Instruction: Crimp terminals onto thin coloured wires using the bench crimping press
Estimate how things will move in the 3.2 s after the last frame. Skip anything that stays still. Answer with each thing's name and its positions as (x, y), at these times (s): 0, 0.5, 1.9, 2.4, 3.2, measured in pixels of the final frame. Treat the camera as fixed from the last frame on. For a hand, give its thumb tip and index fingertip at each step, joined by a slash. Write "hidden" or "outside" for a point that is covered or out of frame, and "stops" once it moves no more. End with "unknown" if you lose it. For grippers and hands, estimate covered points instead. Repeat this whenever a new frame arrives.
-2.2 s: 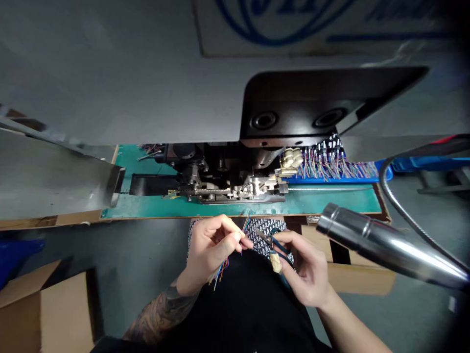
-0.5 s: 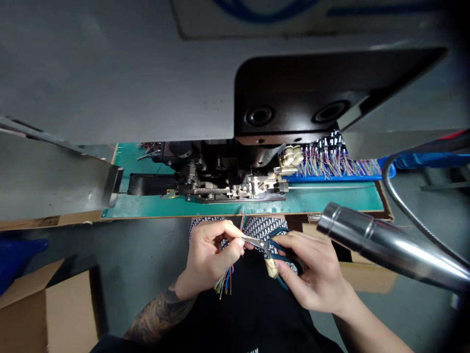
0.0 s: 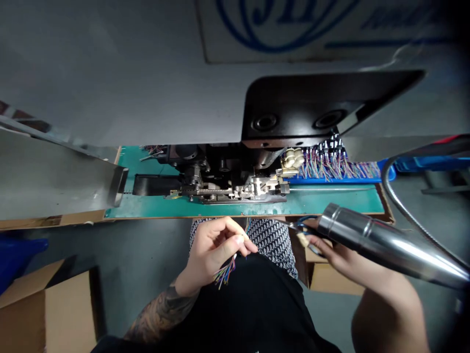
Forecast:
small scissors with dark teal handles: (302, 221) (325, 199) stops
black-sleeved bundle of coloured wires: (229, 263) (248, 240) (243, 208) (245, 213) (258, 256)
left hand: (245, 235)/(250, 243) (244, 239)/(241, 211) (236, 211)/(224, 222) (235, 214)/(227, 220) (254, 261)/(261, 225)

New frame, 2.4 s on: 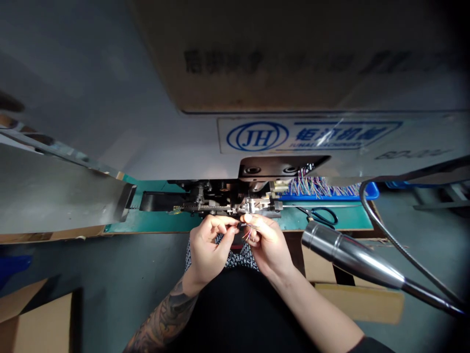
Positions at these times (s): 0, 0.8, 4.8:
black-sleeved bundle of coloured wires: (242, 228) (254, 270) hidden
left hand: (233, 229)/(225, 235) (251, 275)/(257, 240) (160, 249)/(156, 237)
right hand: (244, 215)/(243, 224) (248, 247)/(252, 262) unknown

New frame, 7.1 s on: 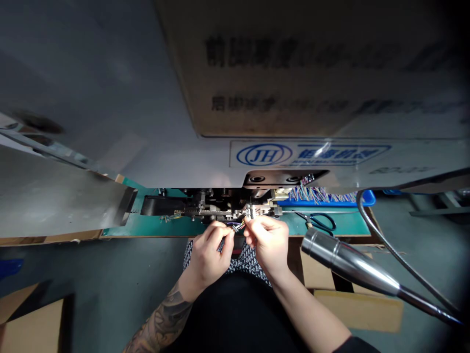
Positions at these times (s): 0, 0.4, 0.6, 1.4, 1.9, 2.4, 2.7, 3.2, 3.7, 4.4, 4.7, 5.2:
left hand: (229, 232)/(233, 235) (227, 234)/(232, 234) (227, 238)/(229, 244) (229, 233)/(230, 237) (225, 233)/(230, 236) (227, 237)/(228, 243) (227, 233)/(230, 235) (224, 230)/(230, 230) (228, 237)/(230, 244) (226, 231)/(231, 233) (228, 238)/(233, 239) (232, 234)/(230, 248)
right hand: (245, 213)/(245, 234) (240, 221)/(242, 232) (242, 226)/(240, 232) (245, 214)/(244, 232) (241, 217)/(243, 236) (245, 226)/(243, 232) (245, 215)/(245, 233) (242, 215)/(241, 228) (239, 227)/(242, 240) (241, 213)/(241, 233) (237, 224)/(239, 232) (242, 222)/(245, 234)

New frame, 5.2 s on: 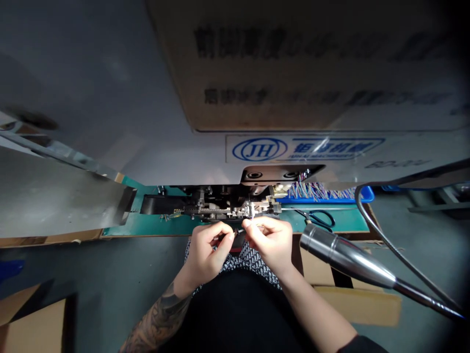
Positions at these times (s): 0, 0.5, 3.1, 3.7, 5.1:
black-sleeved bundle of coloured wires: hidden hidden (191, 241) (234, 237) (237, 226)
left hand: (232, 232)/(230, 245) (232, 230)/(234, 238) (190, 242)/(193, 240) (227, 240)/(225, 249) (232, 231)/(233, 237)
right hand: (242, 220)/(244, 232) (243, 211)/(247, 232) (275, 241)/(270, 235) (240, 228)/(235, 236) (246, 215)/(243, 228)

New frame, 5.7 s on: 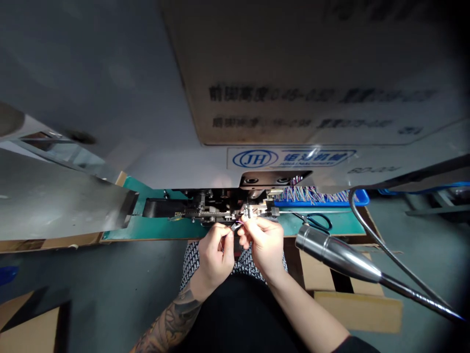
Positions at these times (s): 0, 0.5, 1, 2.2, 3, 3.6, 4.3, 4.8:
right hand: (241, 214)/(239, 231) (232, 226)/(232, 236) (241, 218)/(233, 228) (238, 216)/(237, 234) (243, 213)/(239, 228) (241, 218)/(241, 233) (245, 214)/(244, 226) (244, 215)/(243, 226)

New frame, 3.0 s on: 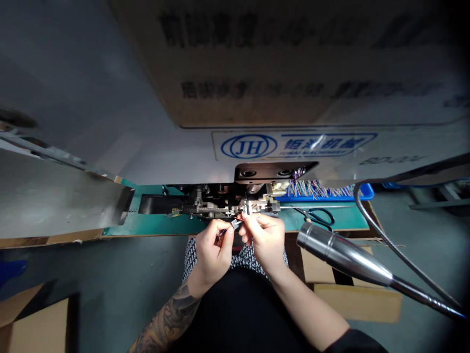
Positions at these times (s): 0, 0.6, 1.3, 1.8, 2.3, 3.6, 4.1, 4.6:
black-sleeved bundle of coloured wires: (236, 224) (233, 225) (235, 221) (234, 221) (236, 227) (231, 255) (235, 253) (246, 248)
left hand: (231, 228)/(231, 233) (227, 228)/(229, 231) (228, 226)/(230, 228) (227, 225)/(230, 229) (230, 230)/(230, 236) (228, 249)/(230, 251) (239, 256)/(237, 259) (252, 251)/(246, 254)
right hand: (242, 209)/(238, 224) (240, 214)/(239, 229) (244, 210)/(243, 222) (243, 211)/(242, 222) (243, 217)/(239, 228) (240, 241)/(239, 259) (249, 254)/(248, 263) (269, 269)/(258, 260)

